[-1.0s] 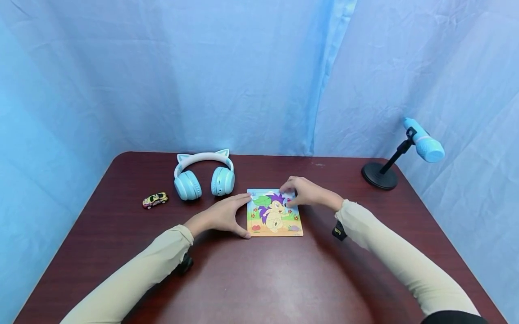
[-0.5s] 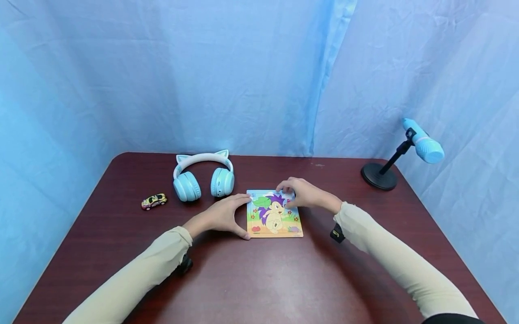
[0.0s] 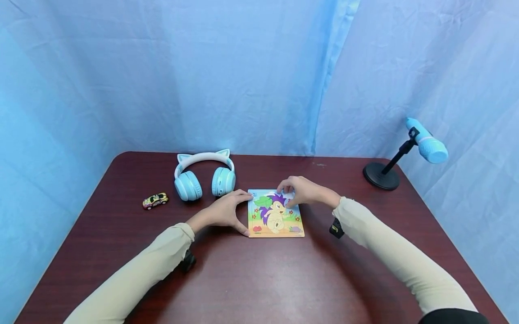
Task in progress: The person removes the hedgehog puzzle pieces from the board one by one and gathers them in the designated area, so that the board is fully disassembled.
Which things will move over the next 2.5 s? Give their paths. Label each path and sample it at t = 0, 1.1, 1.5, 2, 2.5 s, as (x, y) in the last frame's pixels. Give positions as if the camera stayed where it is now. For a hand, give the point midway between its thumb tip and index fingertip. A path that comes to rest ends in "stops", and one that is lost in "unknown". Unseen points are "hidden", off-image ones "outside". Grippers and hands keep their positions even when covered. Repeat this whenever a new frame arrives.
right hand: (285, 200) (284, 201) (286, 199) (286, 198) (295, 192)

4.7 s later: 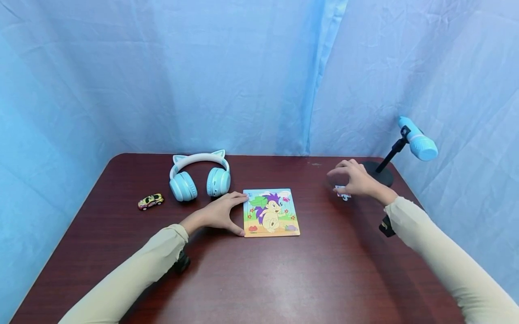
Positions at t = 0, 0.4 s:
right hand: (334, 182) (304, 182)

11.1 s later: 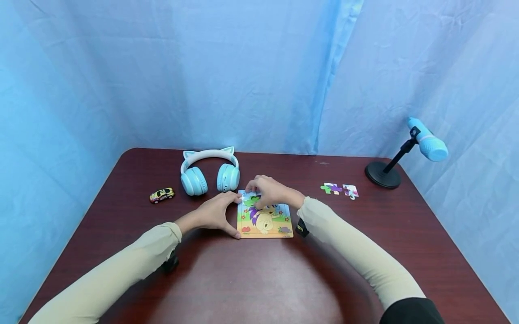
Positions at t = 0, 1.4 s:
blue and green puzzle corner piece: (249, 197) (278, 187)
right hand: (254, 199) (281, 188)

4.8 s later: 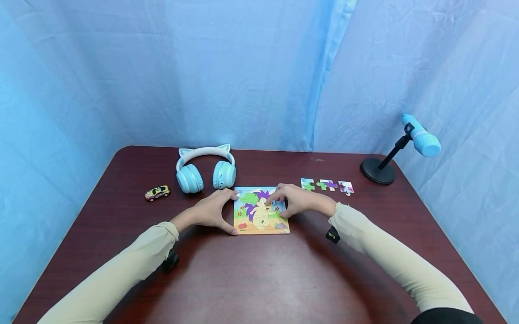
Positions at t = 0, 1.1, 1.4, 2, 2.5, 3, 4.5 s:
puzzle edge piece with hedgehog snout: (275, 208) (306, 198) (331, 201) (347, 201) (348, 202) hidden (348, 202)
right hand: (276, 210) (310, 198) (336, 202) (350, 202) (350, 202) (324, 198) (262, 208)

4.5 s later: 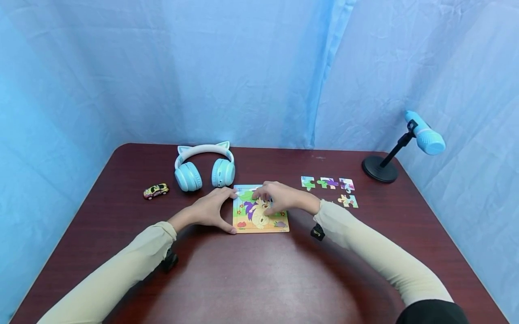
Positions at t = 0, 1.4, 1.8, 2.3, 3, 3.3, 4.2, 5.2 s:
cream puzzle piece with hedgehog body: (260, 208) (260, 208) (260, 208) (260, 208) (260, 208) (261, 207) (328, 199) (331, 201)
right hand: (261, 207) (264, 206) (262, 207) (262, 208) (263, 208) (265, 207) (329, 197) (333, 198)

